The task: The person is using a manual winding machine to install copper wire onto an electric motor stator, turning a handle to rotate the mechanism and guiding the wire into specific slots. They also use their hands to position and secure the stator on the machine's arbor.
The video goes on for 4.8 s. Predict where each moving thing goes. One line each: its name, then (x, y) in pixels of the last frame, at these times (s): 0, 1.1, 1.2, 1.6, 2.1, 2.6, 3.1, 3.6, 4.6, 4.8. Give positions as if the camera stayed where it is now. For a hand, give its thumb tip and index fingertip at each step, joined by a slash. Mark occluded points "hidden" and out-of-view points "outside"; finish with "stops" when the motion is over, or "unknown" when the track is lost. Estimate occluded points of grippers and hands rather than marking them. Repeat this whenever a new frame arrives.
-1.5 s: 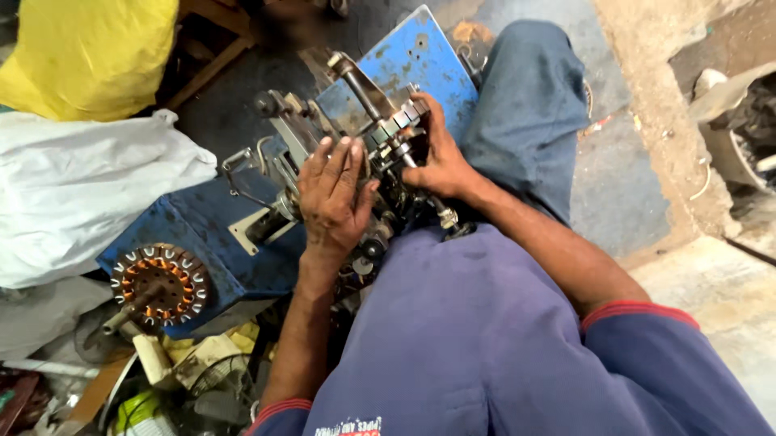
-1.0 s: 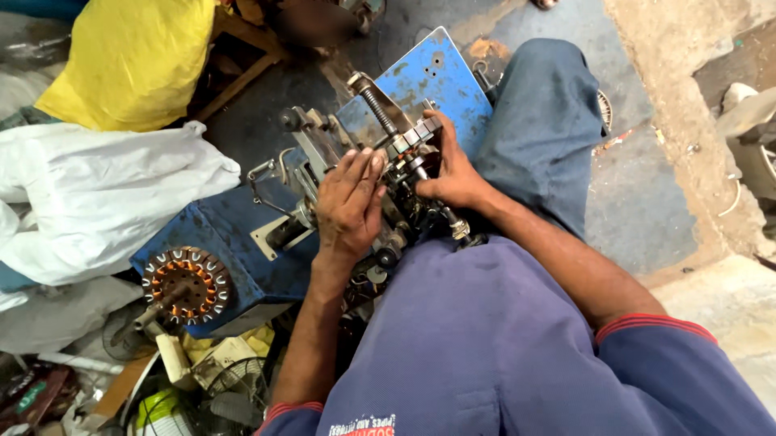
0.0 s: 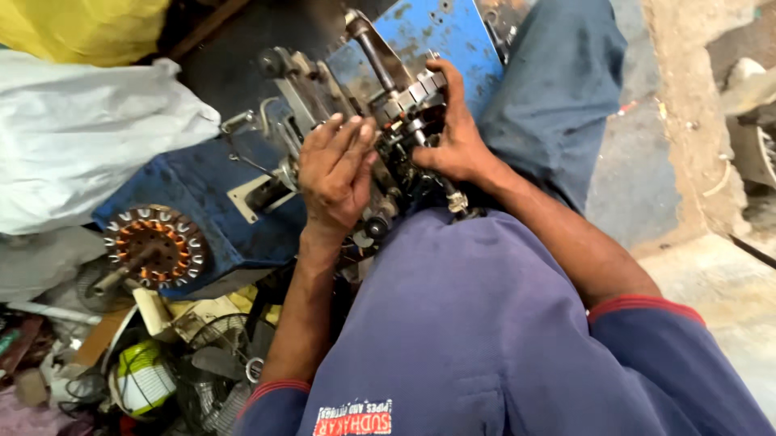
slotted metal motor stator on shaft: (411, 99) (408, 94) (406, 92) (424, 92) (423, 91) (421, 90) (415, 95) (418, 100) (425, 97) (429, 92)
left hand: (382, 141)/(380, 114) (371, 137)/(372, 105) (367, 141)/(365, 110) (411, 118)/(423, 83) (407, 117)/(420, 84) (412, 113)/(424, 81) (410, 119)/(418, 88) (388, 134)/(385, 105) (410, 130)/(417, 100) (427, 122)/(437, 91)
right hand: (420, 152)/(437, 63) (415, 147)/(438, 51) (414, 146)/(449, 50) (420, 145)/(440, 57) (419, 147)/(443, 59) (413, 134)/(438, 58) (416, 133)/(434, 58) (418, 149)/(434, 78) stops

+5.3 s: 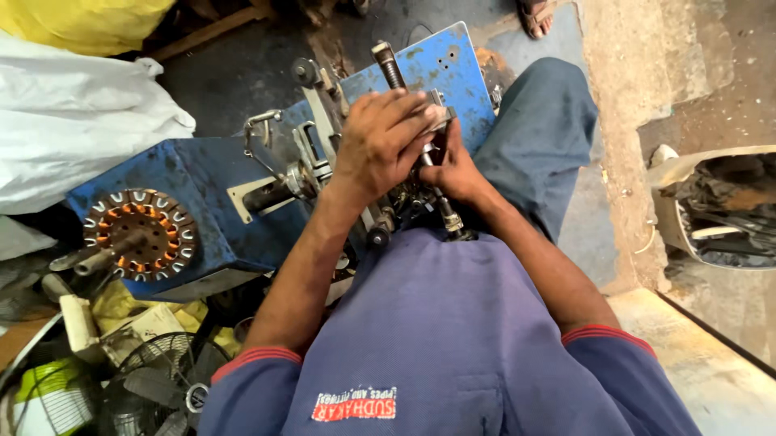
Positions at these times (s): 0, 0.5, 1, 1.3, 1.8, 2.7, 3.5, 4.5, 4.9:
slotted metal motor stator on shaft: (428, 117) (423, 121) (424, 129) (420, 134) (420, 127) (434, 134) (435, 138) (423, 129) (420, 132)
left hand: (425, 137)/(428, 112) (410, 141)/(418, 116) (423, 146)/(437, 116) (401, 165)/(410, 133) (392, 158)/(400, 129) (425, 144)/(440, 115) (436, 151)/(448, 122) (401, 168)/(405, 133) (407, 171)/(408, 130)

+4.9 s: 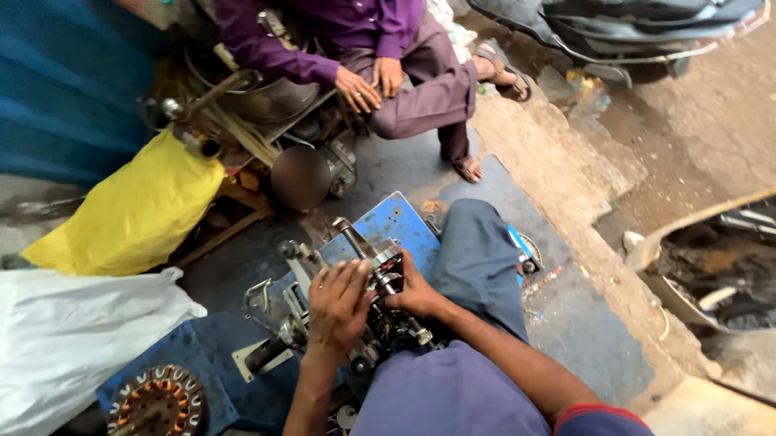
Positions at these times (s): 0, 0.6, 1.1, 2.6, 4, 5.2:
left hand: (370, 292)/(363, 261) (357, 284)/(355, 256) (369, 281)/(367, 253) (370, 268)/(381, 240) (358, 284)/(357, 259) (351, 289)/(349, 261)
right hand: (387, 301)/(392, 249) (383, 300)/(387, 244) (392, 296)/(395, 237) (382, 290)/(386, 233) stops

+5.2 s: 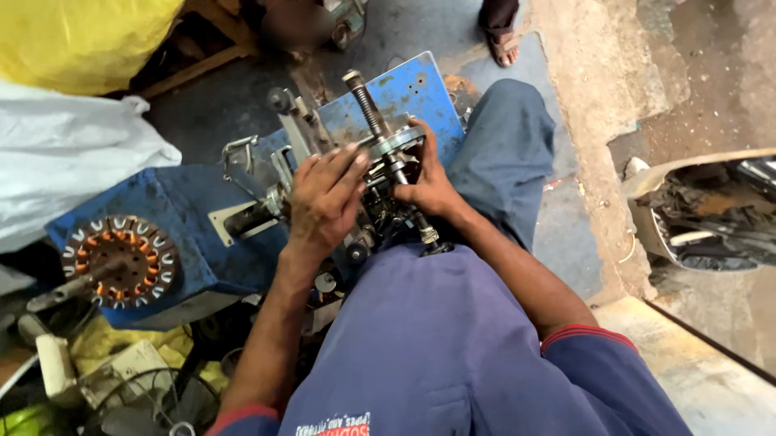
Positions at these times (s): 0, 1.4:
left hand: (365, 183)/(369, 149) (393, 159)/(405, 136)

